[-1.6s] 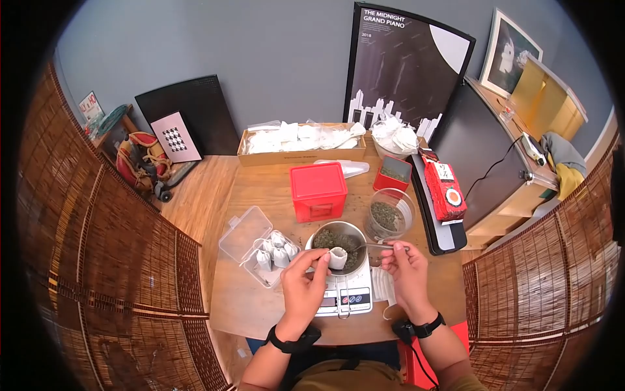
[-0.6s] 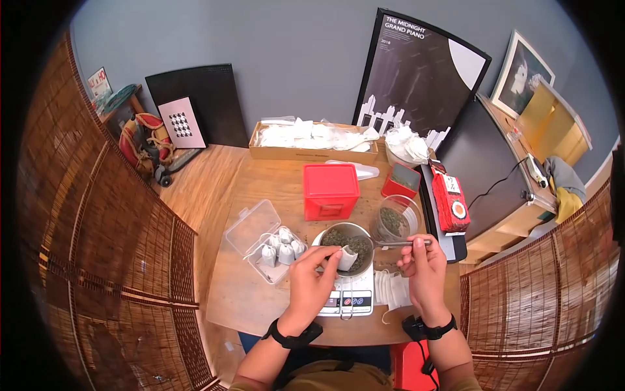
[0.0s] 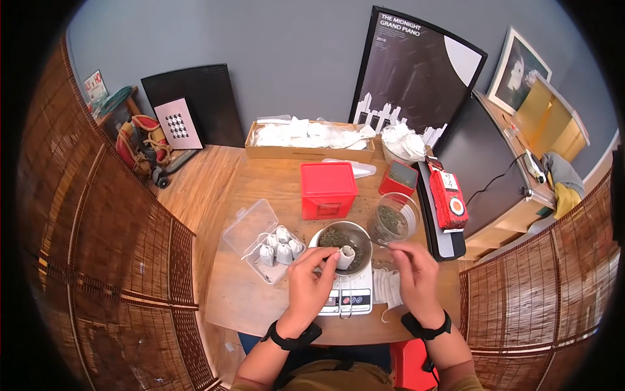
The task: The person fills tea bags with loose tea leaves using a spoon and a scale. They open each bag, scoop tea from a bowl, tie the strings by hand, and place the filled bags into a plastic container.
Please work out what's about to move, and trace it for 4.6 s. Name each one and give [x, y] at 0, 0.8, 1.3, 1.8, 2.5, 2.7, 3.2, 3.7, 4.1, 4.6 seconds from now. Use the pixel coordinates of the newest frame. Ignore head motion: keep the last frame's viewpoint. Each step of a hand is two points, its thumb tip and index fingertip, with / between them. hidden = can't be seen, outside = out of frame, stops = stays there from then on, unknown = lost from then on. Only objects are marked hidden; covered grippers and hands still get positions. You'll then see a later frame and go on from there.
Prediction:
right hand: [398, 252]/[394, 248] [406, 245]/[396, 244] [416, 239]/[405, 238] [407, 254]/[400, 248] [399, 249]/[391, 247] [404, 248]/[396, 247] [419, 239]/[408, 239] [404, 255]/[398, 249] [386, 253]/[379, 248] [408, 244]/[397, 244]

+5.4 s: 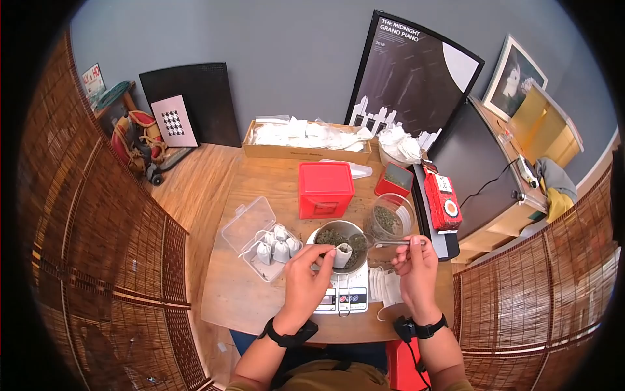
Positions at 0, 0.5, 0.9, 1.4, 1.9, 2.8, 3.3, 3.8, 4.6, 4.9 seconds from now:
metal spoon: [388, 242] [387, 240] [379, 245] [378, 246] [389, 242] [379, 261] [382, 263] [372, 266] [382, 260] [379, 263]
white drawstring tea bag: [343, 256] [341, 257] [342, 257] [341, 257] [341, 256] [343, 257] [345, 258] [346, 256] [269, 252] [267, 250]
left hand: [334, 254]/[334, 250] [336, 253]/[336, 250] [334, 253]/[334, 250] [332, 257]/[332, 253] [332, 255]/[331, 251] [335, 255]/[335, 250] [338, 255]/[341, 251] [330, 249]/[333, 248] [250, 251]/[256, 250] [269, 253]/[271, 252]
right hand: [416, 237]/[406, 238] [411, 237]/[402, 238] [396, 246]/[392, 243] [399, 245]/[389, 244] [417, 240]/[407, 240] [403, 270]/[397, 262] [402, 276]/[398, 267] [392, 283]/[388, 274] [405, 281]/[401, 271] [403, 280]/[399, 271]

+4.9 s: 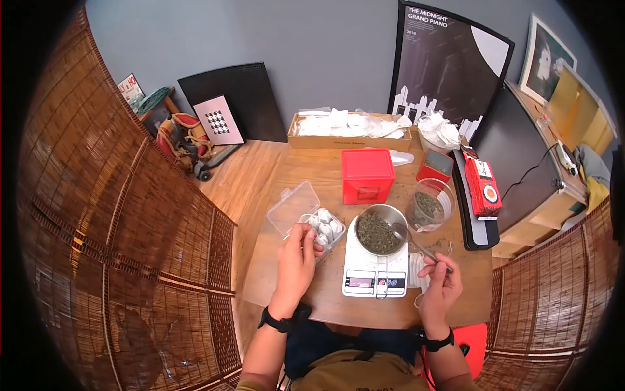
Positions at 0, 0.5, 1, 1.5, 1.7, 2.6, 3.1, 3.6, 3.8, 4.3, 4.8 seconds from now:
metal spoon: [418, 246] [419, 247] [400, 246] stops
white drawstring tea bag: hidden hidden hidden [438, 272] [438, 274] [412, 333] [393, 312] [376, 300] [380, 303] [364, 315] [359, 302]
left hand: [311, 234]/[313, 233] [319, 242]/[314, 224] [324, 248]/[314, 223] [356, 263]/[349, 236] [367, 271]/[362, 243] [400, 336]/[410, 324] [385, 329]/[390, 322] [366, 322]/[371, 309] [368, 325]/[375, 309] [353, 327]/[351, 317] [347, 318]/[346, 305]
right hand: [440, 264]/[436, 255] [440, 266]/[437, 256] [407, 261]/[410, 244] [443, 282]/[449, 275] [432, 288]/[439, 281] [422, 331]/[420, 325] [390, 337]/[396, 324] [370, 325]/[373, 315] [373, 325]/[377, 319] [362, 333]/[368, 331] [360, 316]/[367, 317]

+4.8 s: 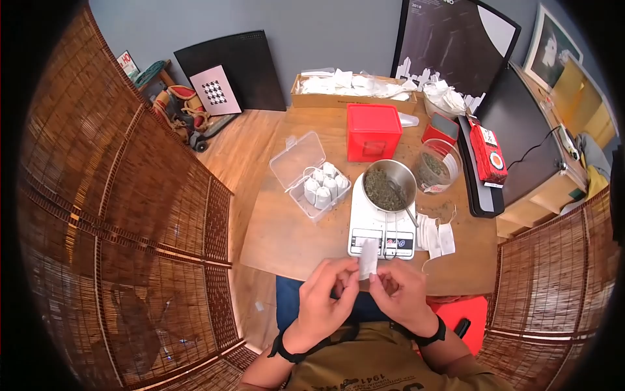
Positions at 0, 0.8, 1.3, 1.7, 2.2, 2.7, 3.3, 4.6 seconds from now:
metal spoon: [406, 207] [406, 207] [406, 207] [406, 207] [417, 198] [390, 211] [388, 214] [410, 199]
white drawstring tea bag: [368, 260] [369, 239] [370, 240] [363, 230] [364, 218] [381, 228] [384, 231] [390, 224]
left hand: [357, 278]/[356, 263] [365, 256]/[366, 246] [364, 249]/[366, 243] [348, 231]/[353, 224] [341, 212]/[349, 206] [355, 216]/[364, 214] [372, 226]/[370, 211] [377, 234]/[388, 222]
right hand: [370, 277]/[377, 278] [374, 258]/[379, 259] [377, 253]/[383, 254] [404, 234]/[424, 207] [425, 221]/[425, 207] [391, 241]/[399, 224] [396, 245]/[402, 229] [406, 232]/[414, 211]

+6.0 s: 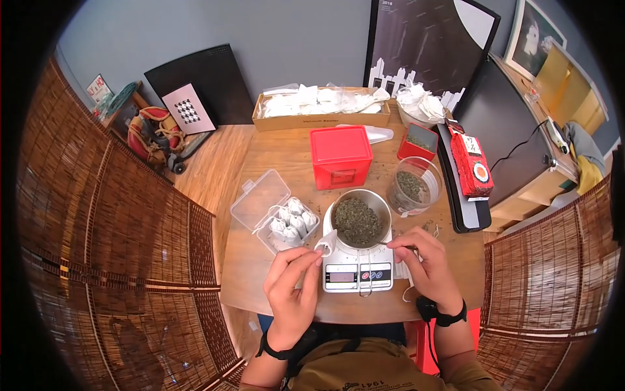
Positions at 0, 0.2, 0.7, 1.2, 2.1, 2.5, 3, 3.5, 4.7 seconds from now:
metal spoon: [381, 243] [382, 233] [382, 232] [393, 229] [407, 223] [409, 218] [405, 215] [402, 219] [393, 227]
white drawstring tea bag: [326, 244] [329, 243] [337, 239] [348, 232] [372, 234] [365, 225] [364, 225] [362, 226] [357, 231]
left hand: [316, 262]/[318, 252] [318, 260]/[321, 251] [326, 256]/[328, 247] [337, 249]/[342, 240] [358, 241]/[367, 232] [354, 231]/[360, 223] [352, 227]/[356, 221] [350, 225]/[354, 219] [344, 237]/[348, 229]
right hand: [397, 250]/[392, 243] [401, 242]/[396, 235] [394, 233]/[396, 231] [405, 236]/[399, 225] [431, 227]/[421, 220] [437, 222]/[426, 216] [434, 218]/[422, 211] [430, 223]/[419, 215] [408, 230]/[399, 223]

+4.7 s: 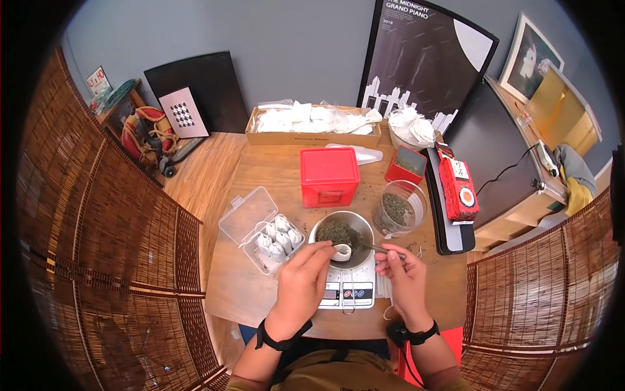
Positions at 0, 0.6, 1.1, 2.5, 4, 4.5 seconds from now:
metal spoon: [376, 248] [392, 240] [390, 235] [371, 230] [386, 229] [381, 240]
right hand: [391, 252]/[382, 245] [420, 243]/[410, 239] [420, 226]/[408, 227] [387, 242]/[381, 232] [412, 217]/[401, 219] [401, 242]/[393, 238]

